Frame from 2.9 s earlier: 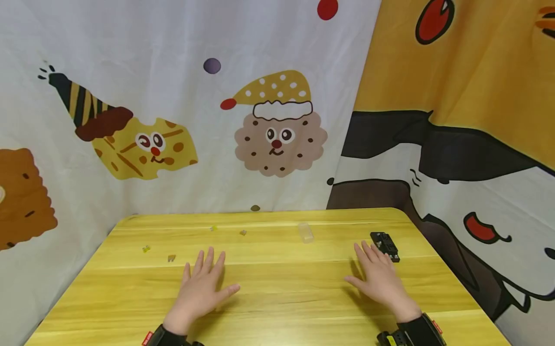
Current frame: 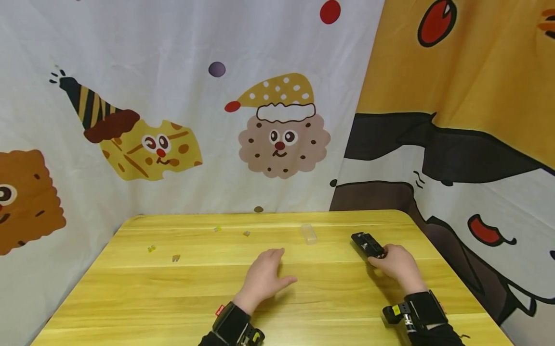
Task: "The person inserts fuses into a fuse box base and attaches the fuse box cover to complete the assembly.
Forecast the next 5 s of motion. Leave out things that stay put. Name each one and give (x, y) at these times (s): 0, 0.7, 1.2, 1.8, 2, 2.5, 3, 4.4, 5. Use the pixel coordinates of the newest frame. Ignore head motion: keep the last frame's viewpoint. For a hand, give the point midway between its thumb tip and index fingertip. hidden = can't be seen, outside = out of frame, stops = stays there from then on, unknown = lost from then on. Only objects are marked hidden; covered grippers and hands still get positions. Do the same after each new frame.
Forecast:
black fuse box base: (369, 246) (329, 252) (304, 263) (292, 273) (289, 274) (285, 274) stops
left hand: (292, 265) (291, 263) (290, 263) (286, 275) (283, 277) (278, 280) (276, 280) (264, 248) (249, 239)
right hand: (381, 262) (341, 264) (317, 272) (305, 278) (303, 279) (298, 279) stops

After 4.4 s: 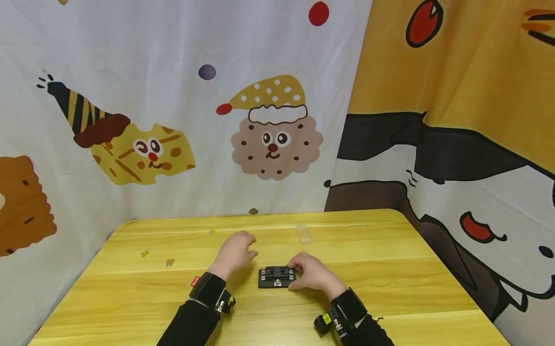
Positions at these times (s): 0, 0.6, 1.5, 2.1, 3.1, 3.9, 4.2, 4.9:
orange blade fuse: hidden hidden hidden hidden hidden (266, 237) (273, 247) (285, 264)
left hand: (258, 250) (243, 242) (240, 238) (242, 240) (244, 240) (267, 240) (273, 248) (282, 264)

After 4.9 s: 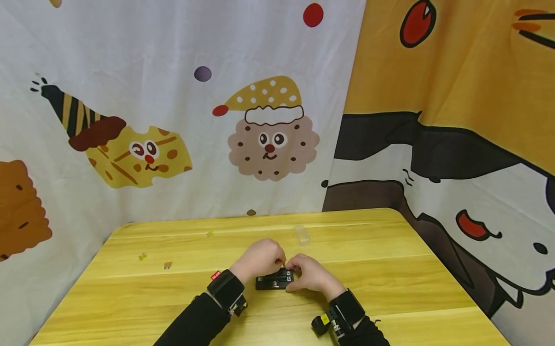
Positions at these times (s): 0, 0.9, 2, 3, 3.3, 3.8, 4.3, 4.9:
left hand: (280, 265) (282, 270) (284, 269) (289, 269) (288, 270) (272, 269) (240, 256) (203, 260)

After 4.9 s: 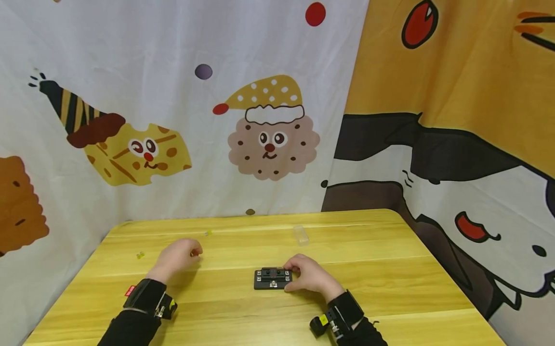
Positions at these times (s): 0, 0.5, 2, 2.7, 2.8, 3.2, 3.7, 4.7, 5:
orange blade fuse: hidden hidden hidden (169, 265) (171, 265) (178, 263) (202, 253) (254, 256) (265, 261)
left hand: (202, 259) (176, 255) (167, 265) (167, 265) (168, 265) (175, 263) (200, 254) (254, 257) (264, 263)

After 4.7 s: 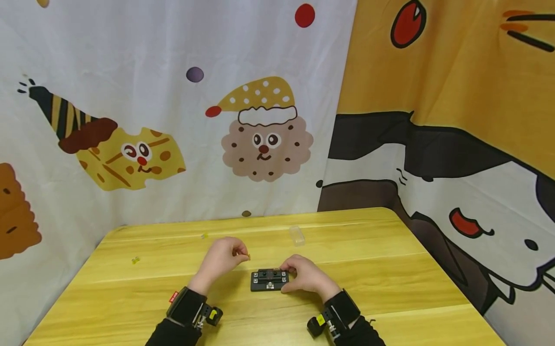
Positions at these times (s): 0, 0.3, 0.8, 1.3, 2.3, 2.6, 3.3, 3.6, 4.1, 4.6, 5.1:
orange blade fuse: (249, 258) (260, 262) (271, 270) (276, 273) hidden hidden hidden hidden hidden hidden (277, 276)
left hand: (249, 259) (260, 264) (272, 272) (277, 274) (279, 277) (279, 278) (279, 279) (279, 279) (279, 280) (280, 280) (252, 248)

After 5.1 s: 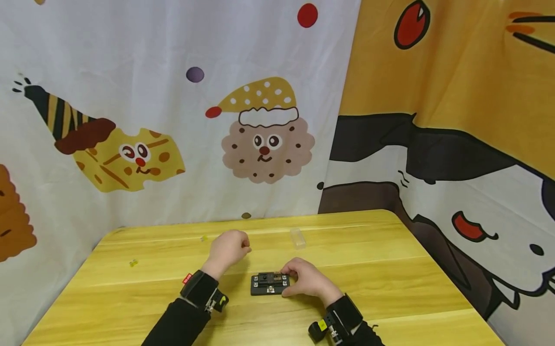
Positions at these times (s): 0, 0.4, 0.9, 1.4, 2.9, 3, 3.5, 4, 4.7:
yellow blade fuse: (204, 238) hidden hidden hidden hidden hidden hidden hidden (218, 227)
left hand: (252, 251) (224, 237) (205, 234) (203, 235) (208, 236) (209, 237) (208, 238) (205, 236) (217, 229)

